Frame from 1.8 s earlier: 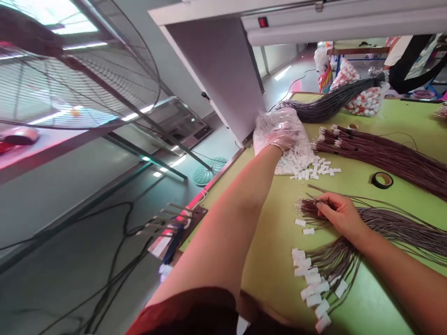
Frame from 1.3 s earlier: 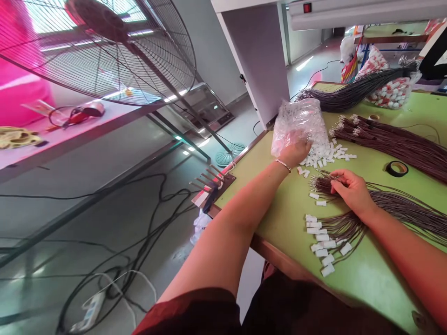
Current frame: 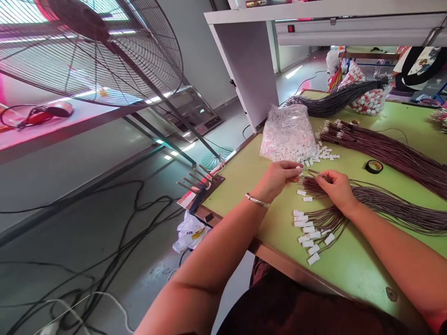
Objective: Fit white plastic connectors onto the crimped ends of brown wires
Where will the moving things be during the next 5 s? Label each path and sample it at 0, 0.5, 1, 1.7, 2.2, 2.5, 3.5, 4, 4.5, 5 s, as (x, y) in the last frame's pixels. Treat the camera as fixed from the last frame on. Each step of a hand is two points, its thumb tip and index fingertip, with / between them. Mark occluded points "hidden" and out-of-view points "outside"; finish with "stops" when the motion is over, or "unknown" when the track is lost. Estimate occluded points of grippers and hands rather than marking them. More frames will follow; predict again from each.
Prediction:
white plastic connector: (300, 168) (304, 176) (305, 176) (305, 179) (306, 181) (306, 181) (308, 181) (308, 181) (308, 183) (311, 204)
brown crimped wire: (316, 176) (316, 179) (318, 178) (315, 181) (316, 182) (316, 181) (316, 181) (317, 182) (317, 182) (321, 203)
left hand: (302, 171)/(301, 167) (304, 175)/(304, 172) (306, 175)/(305, 174) (310, 181)/(308, 179) (314, 183)/(311, 181) (311, 181)/(310, 180) (313, 182)/(312, 181) (313, 182)/(312, 182) (312, 183)/(313, 184) (304, 208)/(312, 211)
right hand: (316, 178)/(316, 181) (316, 180)/(317, 184) (318, 179)/(318, 183) (316, 181)/(316, 184) (315, 182)/(314, 186) (316, 182)/(318, 186) (317, 185)/(315, 187) (317, 183)/(316, 186) (314, 185)/(317, 187) (309, 184)/(309, 189)

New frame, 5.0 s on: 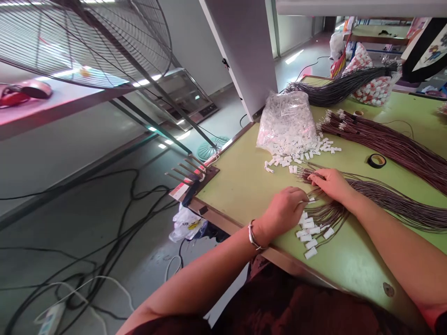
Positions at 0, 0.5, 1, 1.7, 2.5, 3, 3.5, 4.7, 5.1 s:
white plastic connector: hidden hidden (287, 163) (301, 173) (305, 175) (310, 177) (305, 188) (301, 190) (301, 190)
brown crimped wire: hidden hidden (310, 181) (315, 175) (316, 177) (318, 178) (317, 191) hidden hidden
left hand: (303, 203)/(312, 206) (288, 164)/(285, 173) (286, 166)/(289, 169) (304, 166)/(302, 172) (310, 177)/(309, 173) (311, 177)/(309, 176) (310, 192)/(310, 191) (305, 174)/(307, 170) (309, 177)/(308, 173)
right hand: (309, 179)/(309, 184) (311, 182)/(311, 183) (311, 185)/(310, 185) (315, 178)/(317, 182) (318, 179)/(317, 182) (318, 181)/(316, 181) (314, 177)/(315, 180) (317, 176)/(318, 179) (318, 180)/(315, 181)

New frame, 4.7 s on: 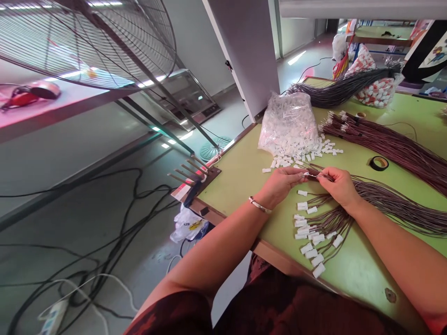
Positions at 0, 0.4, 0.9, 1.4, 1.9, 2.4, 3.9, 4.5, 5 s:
white plastic connector: (306, 174) (309, 178) (311, 181) (312, 181) (311, 180) (313, 180) hidden hidden hidden
white plastic connector: (266, 170) (266, 170) (266, 170) (266, 170) (266, 170) (266, 170) (266, 170) (271, 172) (309, 172)
left hand: (306, 175)/(308, 172) (310, 179)/(309, 175) (311, 182)/(308, 180) (314, 183)/(310, 180) (312, 178)/(308, 178) (314, 179)/(308, 178) (267, 171)/(270, 168) (271, 174)/(276, 173) (309, 169)/(308, 169)
right hand: (318, 178)/(319, 181) (320, 182)/(316, 183) (319, 186)/(317, 186) (317, 186)/(318, 187) (318, 184)/(314, 184) (317, 186)/(318, 187) (319, 175)/(316, 173) (319, 177)/(319, 181) (321, 178)/(321, 181)

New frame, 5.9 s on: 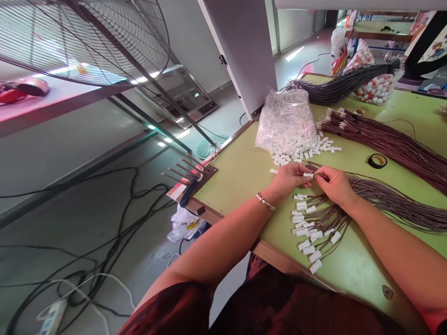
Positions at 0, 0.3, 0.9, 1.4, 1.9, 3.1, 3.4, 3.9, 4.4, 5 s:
white plastic connector: (273, 171) (273, 171) (273, 171) (273, 171) (273, 171) (291, 168) (304, 173) (306, 175) stops
left hand: (317, 179)/(310, 175) (315, 179)/(310, 175) (316, 177)/(312, 176) (309, 175)/(308, 174) (315, 177)/(312, 177) (293, 172)/(292, 171) (307, 171)/(303, 172) (310, 173)/(303, 177) (309, 174)/(303, 178) (310, 180)/(307, 178)

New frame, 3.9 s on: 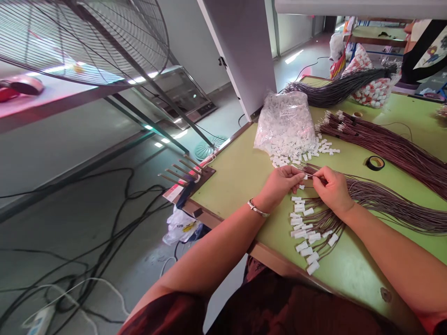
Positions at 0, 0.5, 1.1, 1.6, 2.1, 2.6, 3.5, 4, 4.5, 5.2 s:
white plastic connector: hidden hidden hidden hidden hidden hidden (271, 165) (300, 175) stops
left hand: (309, 174)/(302, 178) (308, 175)/(302, 179) (309, 181)/(305, 180) (308, 178)/(303, 178) (309, 177)/(303, 177) (309, 181)/(305, 181) (274, 168)/(275, 164) (299, 177)/(299, 173) (302, 179)/(303, 168) (305, 180)/(304, 174)

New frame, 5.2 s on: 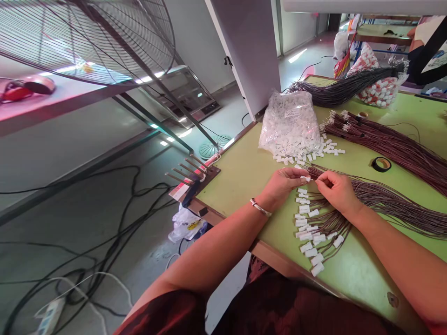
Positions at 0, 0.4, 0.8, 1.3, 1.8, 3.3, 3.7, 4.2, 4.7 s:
white plastic connector: (306, 179) (310, 183) (309, 195) hidden hidden hidden hidden hidden hidden
white plastic connector: (285, 170) (285, 170) (285, 170) (286, 170) (287, 166) (306, 178) (307, 181) stops
brown crimped wire: (316, 181) (317, 183) (321, 197) hidden hidden hidden hidden hidden hidden
left hand: (310, 181)/(309, 174) (313, 185)/(312, 181) (312, 197)/(312, 195) (288, 172)/(288, 170) (286, 168)/(293, 165) (306, 179)/(300, 176) (309, 182)/(300, 177) stops

